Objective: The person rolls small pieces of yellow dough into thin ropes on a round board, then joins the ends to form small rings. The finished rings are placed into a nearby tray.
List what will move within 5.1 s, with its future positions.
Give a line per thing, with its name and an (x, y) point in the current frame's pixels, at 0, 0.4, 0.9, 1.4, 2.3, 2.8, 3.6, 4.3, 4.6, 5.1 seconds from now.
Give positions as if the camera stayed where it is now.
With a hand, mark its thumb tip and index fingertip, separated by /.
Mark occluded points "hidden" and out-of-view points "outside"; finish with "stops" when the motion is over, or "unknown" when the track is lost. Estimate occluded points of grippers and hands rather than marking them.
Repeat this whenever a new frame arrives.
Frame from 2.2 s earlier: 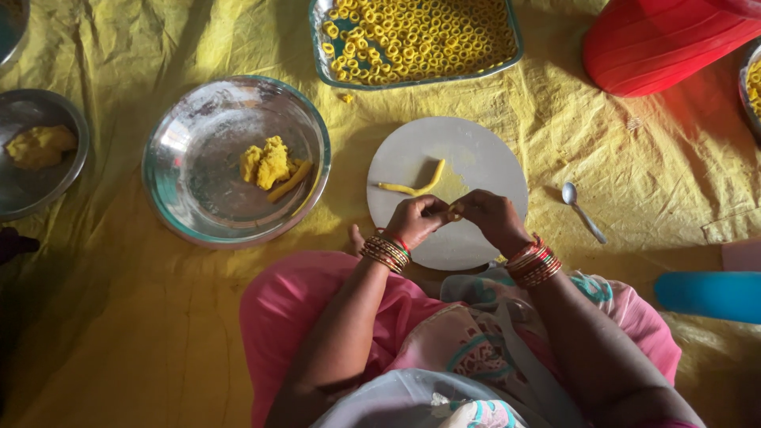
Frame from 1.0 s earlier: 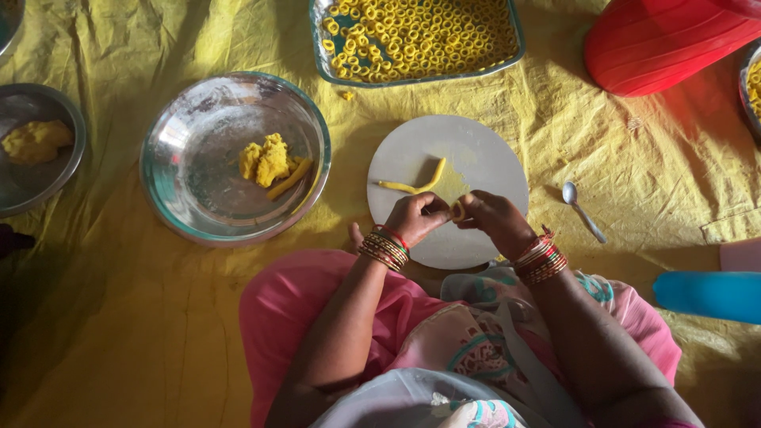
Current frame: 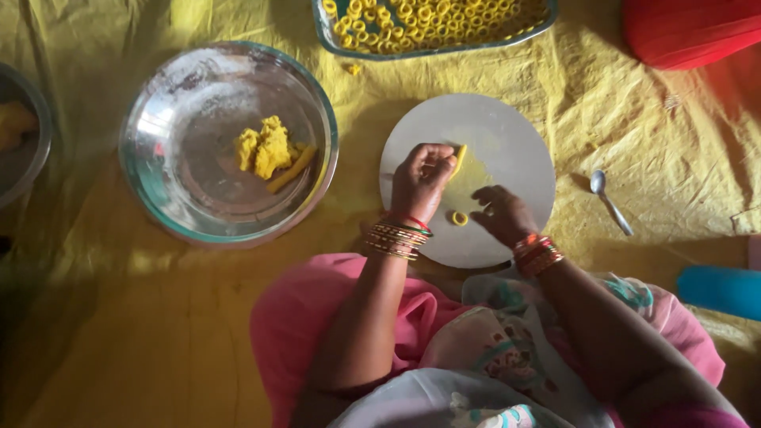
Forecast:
small yellow dough ring: (459, 218) (455, 220) outside hidden hidden hidden hidden hidden hidden hidden
thick yellow dough rope: (449, 174) (432, 174) (434, 181) (440, 176) (440, 176) (440, 176) (440, 176) (428, 187) (436, 202) (431, 207)
left hand: (450, 160)/(448, 154) (456, 165)/(451, 161) (459, 177)/(453, 169) (476, 201)/(459, 167) (469, 169)/(479, 164) (428, 151)/(427, 141) (428, 152)/(422, 142) (454, 181)/(450, 177) (470, 218)/(461, 187) (466, 217)/(456, 191)
right hand: (473, 213)/(476, 198) (464, 215)/(465, 209) (472, 94)/(468, 65) (473, 212)/(463, 187) (479, 189)/(466, 186) (492, 185)/(493, 174) (474, 157)/(464, 147) (484, 148)/(484, 145) (503, 172)/(501, 165) (489, 175)/(496, 169)

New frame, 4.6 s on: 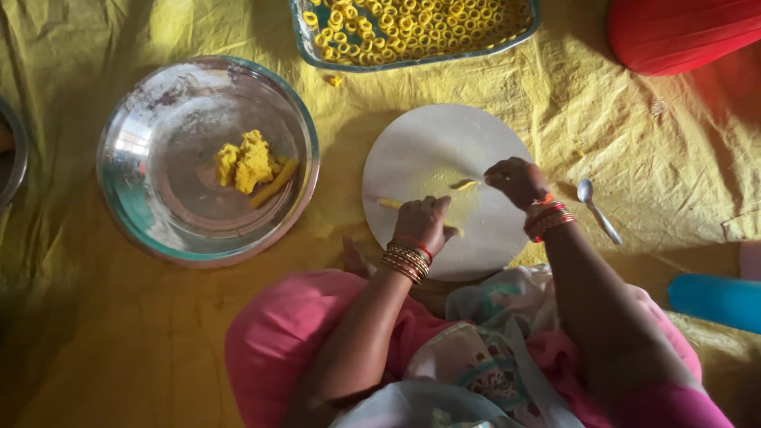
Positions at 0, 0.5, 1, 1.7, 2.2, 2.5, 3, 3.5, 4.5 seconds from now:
small yellow dough piece: (466, 184) (478, 182) (480, 181) (479, 189) (482, 190) (478, 185) (476, 184) (473, 183) hidden
left hand: (456, 232)/(447, 200) (452, 230)/(442, 204) (449, 231)/(441, 213) (456, 237)/(443, 218) (455, 241)/(442, 218) (454, 237)/(440, 217) (454, 238)/(442, 220) (452, 237)/(443, 224) (455, 242)/(448, 228)
right hand: (491, 180)/(489, 172) (477, 185)/(483, 178) (493, 181)/(485, 178) (503, 218)/(491, 178) (517, 207)/(498, 181) (511, 149)/(522, 129) (461, 167)/(472, 125) (458, 165)/(475, 121) (449, 181)/(458, 135)

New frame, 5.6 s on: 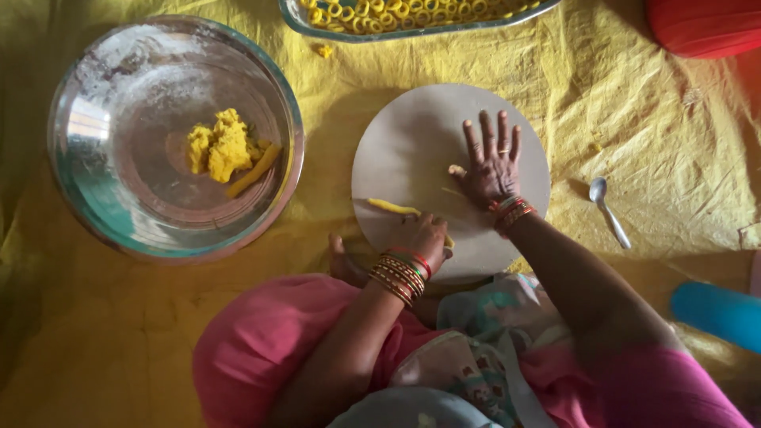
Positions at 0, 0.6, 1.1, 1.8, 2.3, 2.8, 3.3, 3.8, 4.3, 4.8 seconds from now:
small yellow dough piece: hidden hidden (472, 191) (463, 188) (457, 197) (467, 193) (467, 190) (467, 232) (477, 226) (510, 226)
left hand: (450, 254)/(440, 233) (448, 256)/(441, 237) (445, 255)/(435, 232) (442, 251)/(434, 228) (445, 235)/(427, 214) (444, 232)/(439, 202) (436, 238)/(433, 210) (453, 240)/(444, 198) (467, 233)/(465, 220) (475, 227)/(476, 213)
right hand: (446, 180)/(464, 129) (444, 184)/(458, 131) (468, 149)/(496, 104) (445, 165)/(466, 115) (475, 187)/(479, 181) (483, 207)/(488, 191) (485, 211)/(487, 194) (482, 226)/(473, 221) (499, 245)/(482, 232) (562, 264)/(533, 259)

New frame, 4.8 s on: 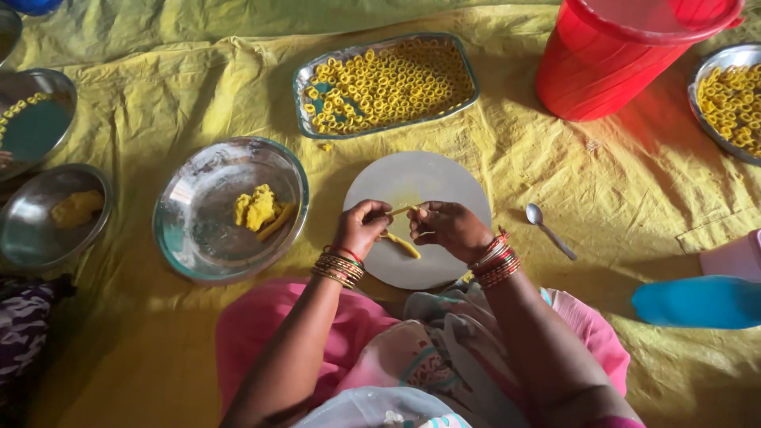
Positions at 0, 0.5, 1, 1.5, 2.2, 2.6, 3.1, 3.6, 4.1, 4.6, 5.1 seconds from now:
small yellow dough piece: (404, 209) (413, 216) (415, 217) (444, 209) (445, 237) (436, 270) (380, 281) (359, 239) (414, 219) (416, 223) (401, 224)
left hand: (389, 219)/(389, 211) (413, 230)/(413, 223) (405, 225)/(406, 224) (342, 236)/(345, 235) (334, 260)/(342, 258) (321, 264)/(331, 263) (309, 272)/(318, 273) (302, 267)/(310, 266) (329, 225)/(337, 226) (379, 219)/(384, 221) (397, 222)/(397, 219)
right hand: (423, 212)/(412, 218) (419, 219)/(412, 208) (424, 222)/(425, 211) (452, 217)/(443, 213) (452, 242)/(445, 239) (444, 280)/(437, 273) (395, 289)/(387, 279) (365, 237)/(365, 236) (425, 222)/(415, 216) (421, 219)/(417, 222) (403, 222)/(406, 224)

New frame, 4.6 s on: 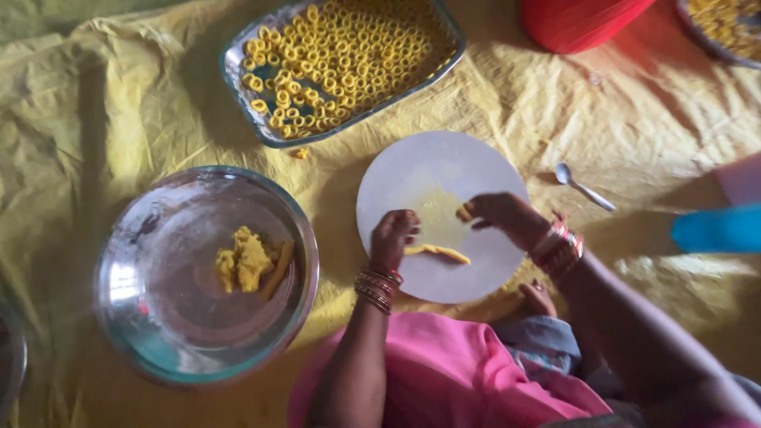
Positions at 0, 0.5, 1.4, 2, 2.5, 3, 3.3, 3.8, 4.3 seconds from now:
thick yellow dough rope: (429, 248) (429, 248) (429, 248) (429, 248) (429, 248) (429, 248) (429, 248) (429, 248) (472, 240)
small yellow dough piece: (465, 213) (444, 218) (455, 208) (455, 206) (373, 95) hidden hidden hidden hidden
left hand: (410, 218)/(412, 215) (441, 217)/(435, 212) (447, 206)/(449, 209) (448, 208)/(449, 210) (427, 202)/(430, 196) (411, 188)/(430, 184) (387, 188)/(430, 178) (401, 182)/(436, 173) (470, 217)/(457, 202)
right hand: (474, 208)/(463, 209) (450, 216)/(446, 214) (458, 206)/(456, 200) (455, 205)/(454, 193) (404, 98)/(400, 81) (428, 213)/(425, 202) (435, 207)/(430, 201) (467, 205)/(470, 200) (488, 254)/(493, 238)

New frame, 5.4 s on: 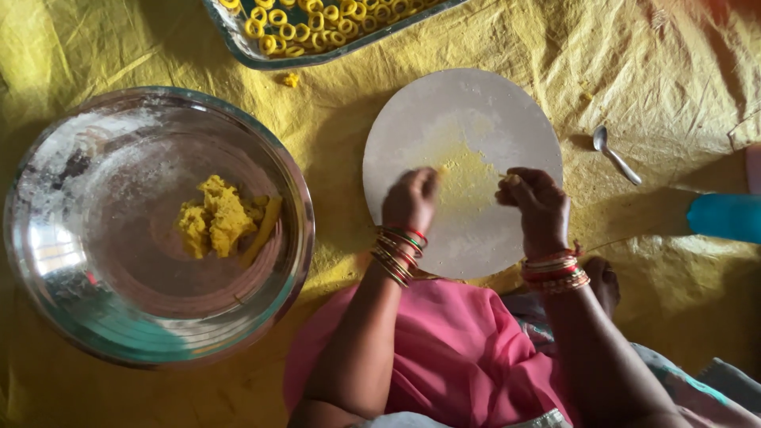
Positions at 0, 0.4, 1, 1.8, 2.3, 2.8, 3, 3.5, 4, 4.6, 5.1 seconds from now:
small yellow dough piece: (509, 180) (476, 208) hidden hidden hidden hidden hidden hidden hidden hidden hidden
left hand: (440, 175)/(437, 169) (434, 175)/(422, 155) (441, 177)/(427, 163) (441, 176)/(428, 163) (444, 175)/(431, 162) (452, 173)/(438, 160) (453, 174)/(439, 160) (455, 174)/(442, 162) (456, 176)/(443, 162) (447, 172)/(435, 159) (438, 166)/(427, 157)
right hand: (510, 182)/(506, 174) (483, 211)/(480, 195) (460, 194)/(488, 150) (458, 168)/(482, 124) (440, 196)/(470, 157) (446, 194)/(470, 149) (459, 180)/(490, 139) (447, 189)/(466, 148) (469, 182)/(470, 138) (479, 165)/(515, 125) (457, 190)/(487, 147)

